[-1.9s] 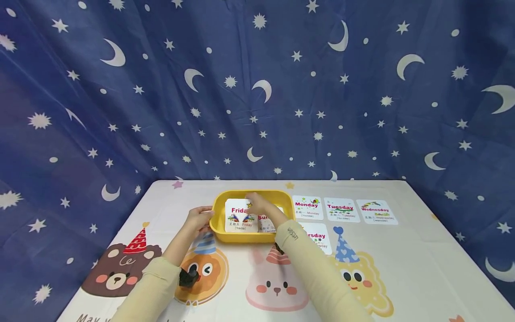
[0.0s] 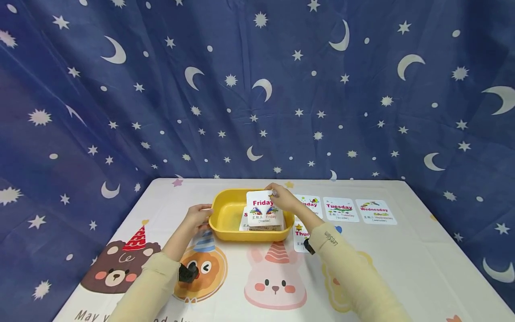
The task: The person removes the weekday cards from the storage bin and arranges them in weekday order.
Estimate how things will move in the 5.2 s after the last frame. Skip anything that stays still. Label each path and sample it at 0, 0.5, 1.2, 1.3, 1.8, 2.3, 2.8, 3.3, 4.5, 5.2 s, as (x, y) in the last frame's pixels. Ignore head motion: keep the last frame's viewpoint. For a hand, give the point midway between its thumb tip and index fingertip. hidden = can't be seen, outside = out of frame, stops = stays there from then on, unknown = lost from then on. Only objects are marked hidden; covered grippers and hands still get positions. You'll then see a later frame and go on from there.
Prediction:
Friday card: (263, 208) (275, 210) (296, 213) (302, 214) (336, 223) (352, 235) (349, 239) stops
right hand: (267, 195) (277, 196) (300, 199) (305, 200) (336, 210) (354, 223) (351, 228) (350, 231) (310, 198) (267, 200)

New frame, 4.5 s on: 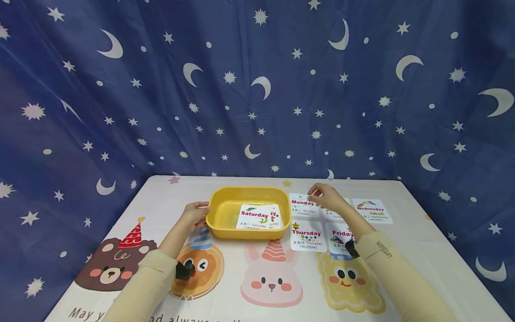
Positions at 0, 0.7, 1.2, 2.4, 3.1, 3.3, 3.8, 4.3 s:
Saturday card: (254, 216) (254, 216) (254, 216) (252, 215) (251, 213) (252, 211) (254, 206) (267, 207)
right hand: (307, 197) (265, 199) (257, 206) (256, 213) (254, 207) (255, 203) (258, 196) (270, 195)

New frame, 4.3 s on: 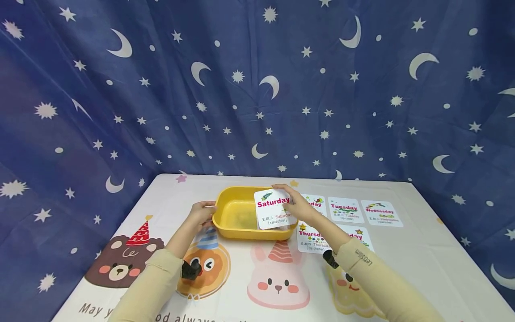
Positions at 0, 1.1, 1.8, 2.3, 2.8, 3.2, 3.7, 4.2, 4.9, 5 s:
Saturday card: (275, 208) (345, 221) (398, 241) stops
right hand: (277, 195) (345, 207) (399, 229) unknown

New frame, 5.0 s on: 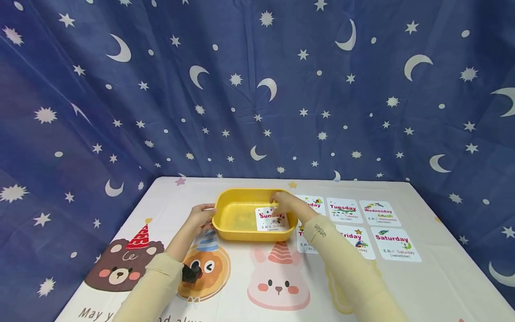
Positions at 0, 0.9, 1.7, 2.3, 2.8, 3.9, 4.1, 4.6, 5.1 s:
Sunday card: (272, 219) (271, 219) (268, 217) (263, 207) (268, 203) (319, 230) (320, 245) (320, 268) (319, 275)
right hand: (270, 209) (271, 215) (267, 211) (269, 199) (275, 194) (325, 216) (325, 230) (323, 254) (320, 263)

